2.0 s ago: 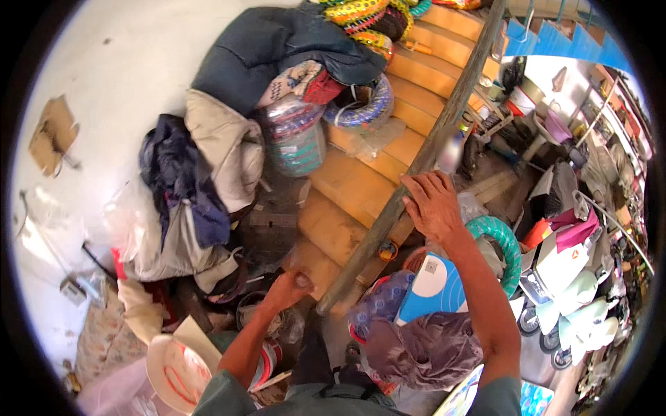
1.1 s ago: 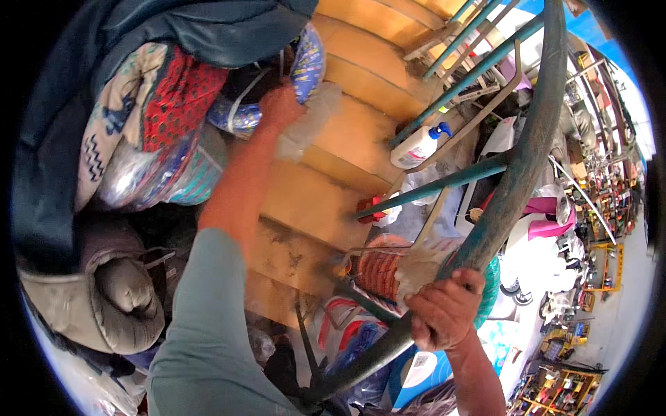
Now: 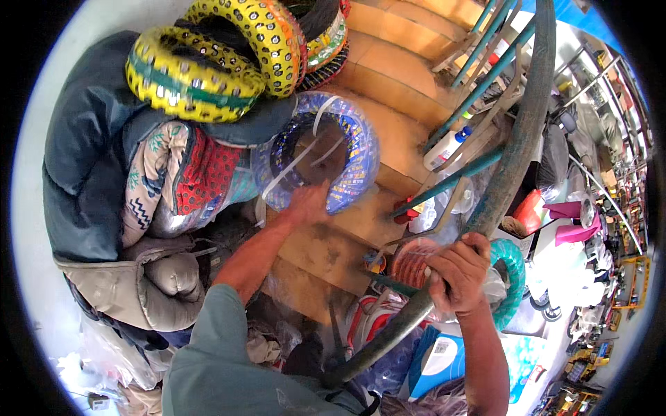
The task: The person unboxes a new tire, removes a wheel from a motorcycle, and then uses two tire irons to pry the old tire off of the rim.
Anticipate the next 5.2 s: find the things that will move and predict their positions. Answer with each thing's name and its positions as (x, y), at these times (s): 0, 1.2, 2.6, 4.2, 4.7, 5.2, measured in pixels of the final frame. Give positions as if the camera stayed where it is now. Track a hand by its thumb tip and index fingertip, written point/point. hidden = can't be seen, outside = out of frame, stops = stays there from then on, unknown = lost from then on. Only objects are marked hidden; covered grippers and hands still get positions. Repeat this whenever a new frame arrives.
new tire in blue wrapping: (315, 152) (319, 218) (285, 260) (289, 326) (284, 325) (278, 325)
clear plastic bag of tires: (315, 154) (318, 220) (291, 241) (295, 320) (291, 319) (283, 321)
left hand: (331, 219)/(324, 183) (313, 286)/(315, 258) (272, 272)/(275, 267) (319, 328)/(315, 325) (316, 320)/(313, 314) (277, 322)/(279, 322)
right hand: (434, 272)/(432, 264) (438, 268)/(435, 259) (450, 259)/(449, 243) unknown

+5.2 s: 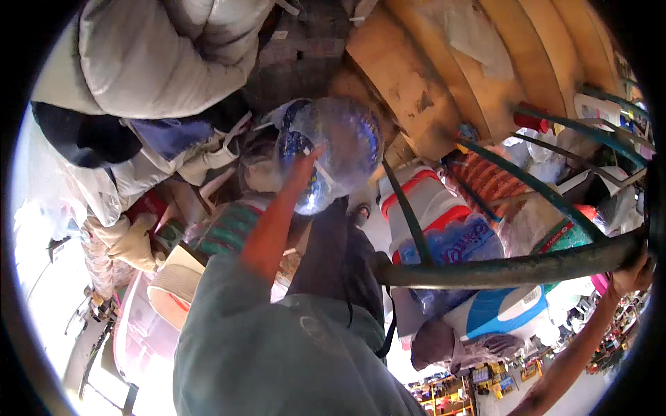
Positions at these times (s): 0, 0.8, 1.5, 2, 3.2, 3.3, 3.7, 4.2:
new tire in blue wrapping: (325, 154) (277, 305) (365, 415) (339, 403) outside outside outside outside
clear plastic bag of tires: (325, 151) (309, 237) stops
left hand: (320, 149)/(317, 151) (84, 235)/(159, 230) outside/(374, 412) outside outside outside unknown
right hand: (639, 244)/(647, 240) (564, 266)/(573, 189) unknown

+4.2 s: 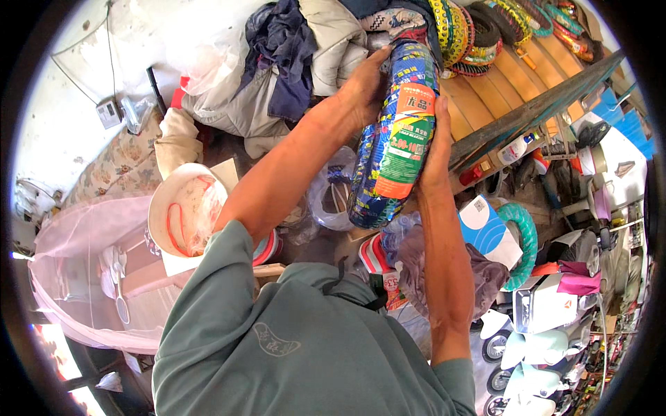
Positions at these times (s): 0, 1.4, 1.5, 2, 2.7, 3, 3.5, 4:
new tire in blue wrapping: (395, 135) (505, 407) outside outside outside outside outside outside
left hand: (387, 47)/(424, 71) (436, 414)/(480, 390) outside/(469, 410) outside outside outside outside outside
right hand: (446, 97)/(403, 96) outside/(517, 404) outside outside outside outside outside outside

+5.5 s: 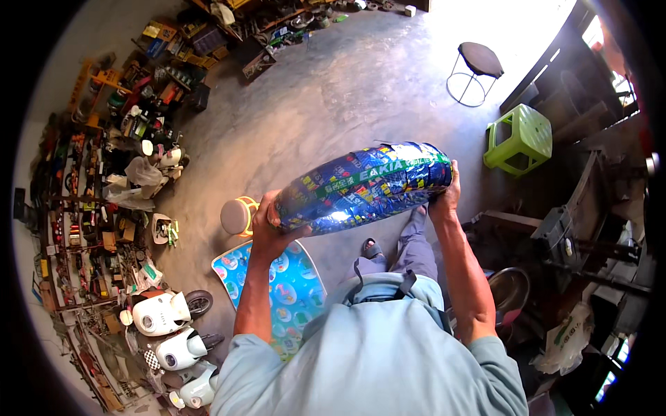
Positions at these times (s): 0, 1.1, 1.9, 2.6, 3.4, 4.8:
new tire in blue wrapping: (362, 189) (395, 45) outside outside outside outside
left hand: (311, 229)/(288, 197) (361, 52)/(345, 32) outside outside outside outside
right hand: (453, 163)/(435, 159) (461, 51)/(446, 49) (478, 19)/(464, 12) outside outside outside

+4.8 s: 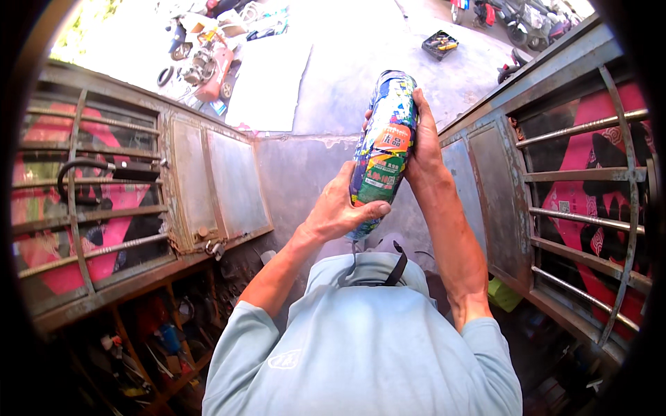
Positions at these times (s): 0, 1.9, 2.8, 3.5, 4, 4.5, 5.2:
new tire in blue wrapping: (384, 151) outside outside outside outside (326, 2) (313, 18)
left hand: (391, 206)/(367, 173) outside outside outside outside (320, 4)/(309, 2) (311, 19)/(302, 20)
right hand: (423, 90)/(380, 99) outside outside outside outside (424, 5)/(425, 13) (456, 27)/(456, 32)

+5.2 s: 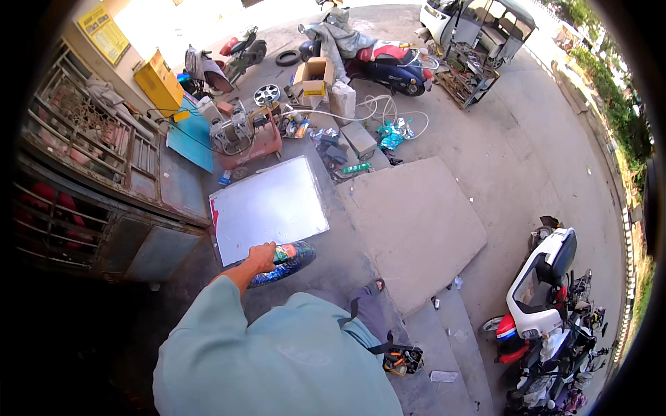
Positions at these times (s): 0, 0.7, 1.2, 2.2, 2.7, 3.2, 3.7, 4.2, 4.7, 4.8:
new tire in blue wrapping: (279, 263) (326, 261) (362, 193) (415, 160) (427, 144) (430, 136) (446, 136) (452, 129) stops
clear plastic cup: hidden hidden (417, 49) (417, 49) (417, 49) (417, 49) (415, 53) (417, 52) (374, 75) (351, 72)
left hand: (273, 265)/(272, 250) (316, 263)/(305, 250) (359, 198)/(343, 184) (416, 165)/(405, 160) (431, 148)/(417, 148) (435, 138)/(422, 142) (456, 135)/(451, 144) (462, 128)/(459, 140) (457, 123)/(458, 138) (459, 123)/(461, 139)
right hand: (406, 384)/(402, 383) (468, 304)/(467, 304) (466, 296)/(462, 298) (515, 203)/(513, 206) (505, 137)/(504, 138) (443, 71)/(443, 68) (417, 62)/(413, 54) (419, 62)/(416, 53) (377, 81)/(367, 77) (360, 77)/(347, 70)

